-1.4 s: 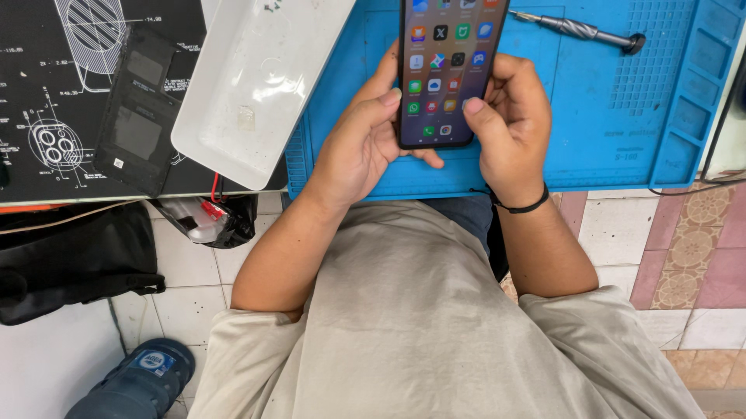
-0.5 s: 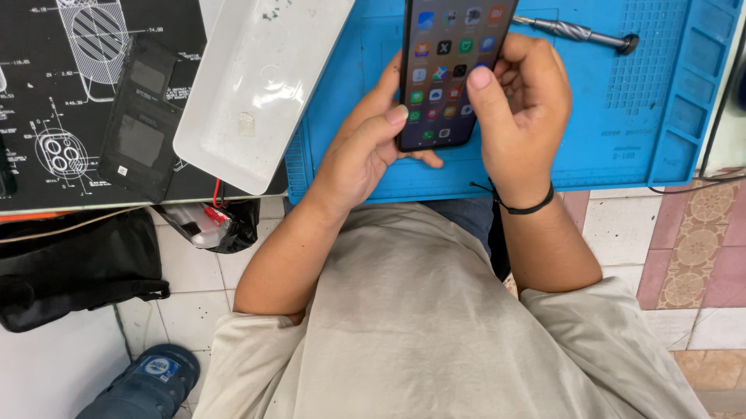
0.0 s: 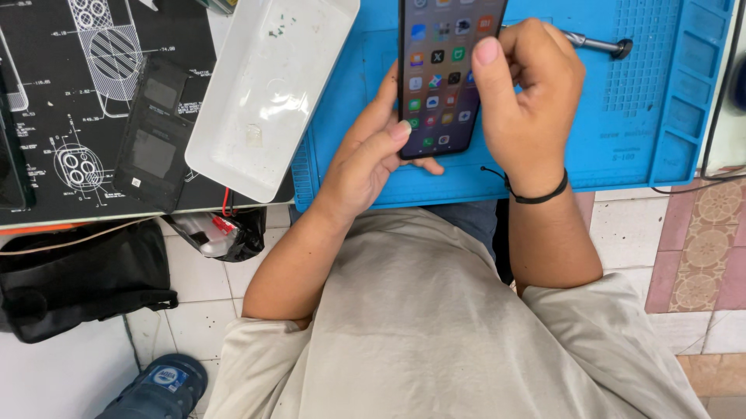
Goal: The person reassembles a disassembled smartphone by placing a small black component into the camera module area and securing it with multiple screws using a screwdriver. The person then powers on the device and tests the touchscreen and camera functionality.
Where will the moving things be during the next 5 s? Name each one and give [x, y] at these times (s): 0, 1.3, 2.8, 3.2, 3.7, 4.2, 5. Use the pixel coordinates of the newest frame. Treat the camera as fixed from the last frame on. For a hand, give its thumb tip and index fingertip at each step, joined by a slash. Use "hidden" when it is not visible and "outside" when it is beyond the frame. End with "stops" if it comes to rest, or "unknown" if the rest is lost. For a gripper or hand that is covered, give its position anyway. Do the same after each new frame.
left hand: [401, 127]/[409, 56] [393, 113]/[401, 47] [391, 115]/[404, 50] [391, 116]/[404, 52] [392, 117]/[402, 51] stops
right hand: [479, 45]/[493, 70] [445, 118]/[465, 71] [466, 130]/[466, 88] [466, 129]/[468, 89] [465, 128]/[468, 87] [465, 124]/[467, 88] [459, 121]/[468, 93]

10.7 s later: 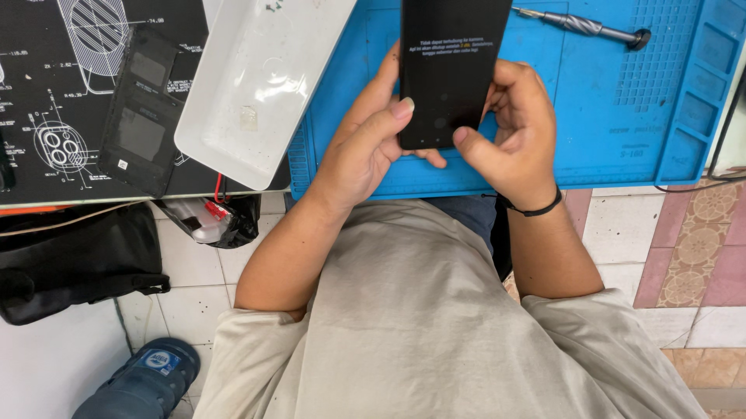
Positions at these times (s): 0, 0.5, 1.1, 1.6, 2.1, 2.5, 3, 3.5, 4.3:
right hand: [457, 129]/[476, 78] [455, 136]/[474, 72] [452, 131]/[476, 74] [423, 139]/[474, 58] [455, 116]/[476, 74] [457, 91]/[481, 86] [487, 83]/[474, 87] [489, 103]/[478, 80] [466, 115]/[468, 67]

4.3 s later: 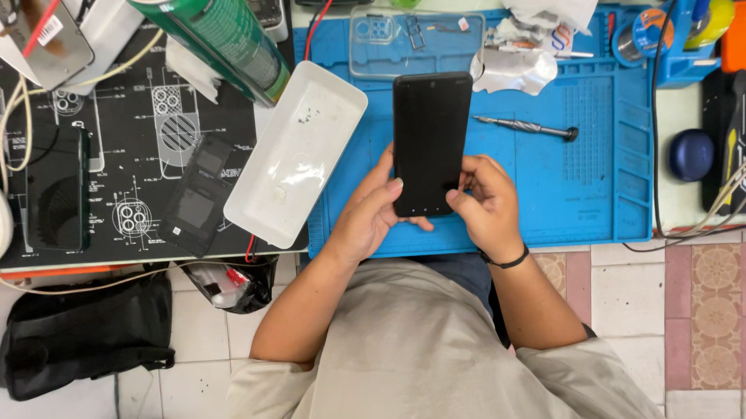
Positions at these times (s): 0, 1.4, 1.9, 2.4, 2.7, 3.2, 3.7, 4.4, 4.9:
black smartphone: [430, 144] [431, 138] [432, 136] [433, 137] [432, 137] [432, 137] [431, 137] [486, 85] [499, 104]
left hand: [397, 182]/[407, 133] [397, 177]/[405, 126] [398, 177]/[406, 125] [397, 176]/[407, 126] [397, 177]/[407, 126] [398, 177]/[407, 127] [396, 177]/[406, 128] [422, 168]/[430, 66] [426, 189]/[433, 75]
right hand: [445, 189]/[443, 156] [444, 183]/[443, 150] [446, 182]/[442, 148] [446, 183]/[442, 149] [445, 183]/[443, 148] [443, 182]/[443, 152] [444, 183]/[442, 153] [492, 170]/[509, 117] [506, 185]/[534, 112]

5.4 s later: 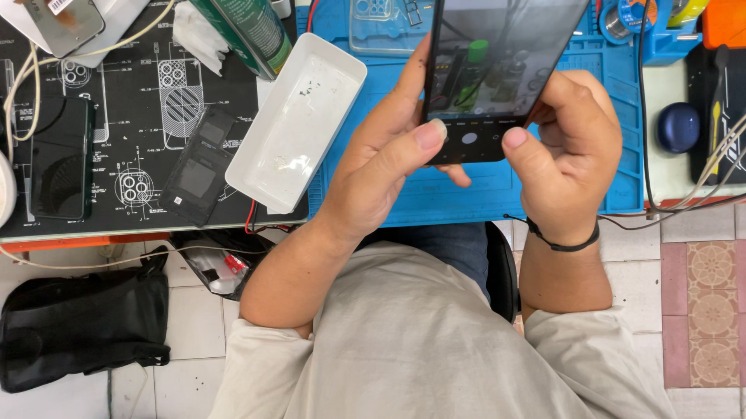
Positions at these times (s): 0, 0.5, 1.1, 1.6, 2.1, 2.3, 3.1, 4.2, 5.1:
black smartphone: [492, 61] [509, 62] [514, 66] [505, 67] [501, 70] [504, 71] [512, 71] [515, 72] [522, 79]
left hand: [430, 132]/[434, 44] [444, 132]/[449, 43] [453, 135]/[454, 49] [449, 131]/[447, 46] [448, 127]/[449, 52] [447, 126]/[451, 55] [457, 129]/[455, 56] [459, 130]/[459, 55] [464, 126]/[464, 57]
right hand: [506, 128]/[524, 78] [512, 129]/[538, 88] [517, 121]/[538, 104] [491, 132]/[529, 96] [477, 139]/[517, 94] [475, 137]/[516, 99] [488, 126]/[522, 106] [494, 122]/[524, 110] [496, 130]/[527, 121]

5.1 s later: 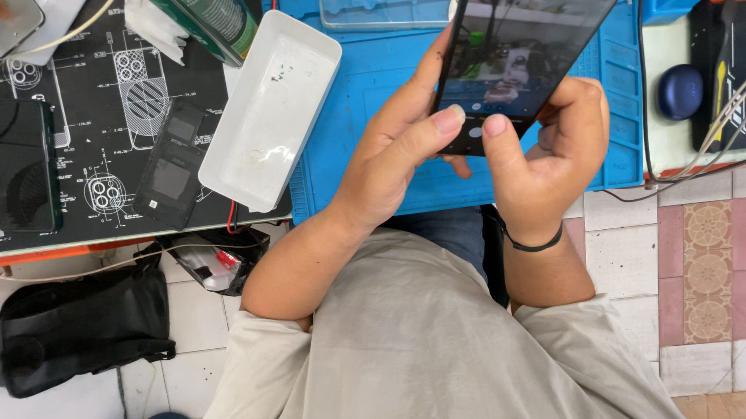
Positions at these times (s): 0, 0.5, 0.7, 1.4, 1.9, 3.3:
black smartphone: [515, 56] [517, 62] [531, 67] outside [712, 49] [434, 77]
left hand: [449, 117]/[449, 32] [452, 127]/[452, 38] [465, 136]/[461, 41] [629, 148]/outside [602, 135]/[622, 3] [411, 119]/[405, 62]
right hand: [487, 115]/[522, 102] [491, 115]/[526, 102] [506, 120]/[540, 103] [684, 169]/[710, 116] [650, 145]/[675, 109] [460, 112]/[448, 76]

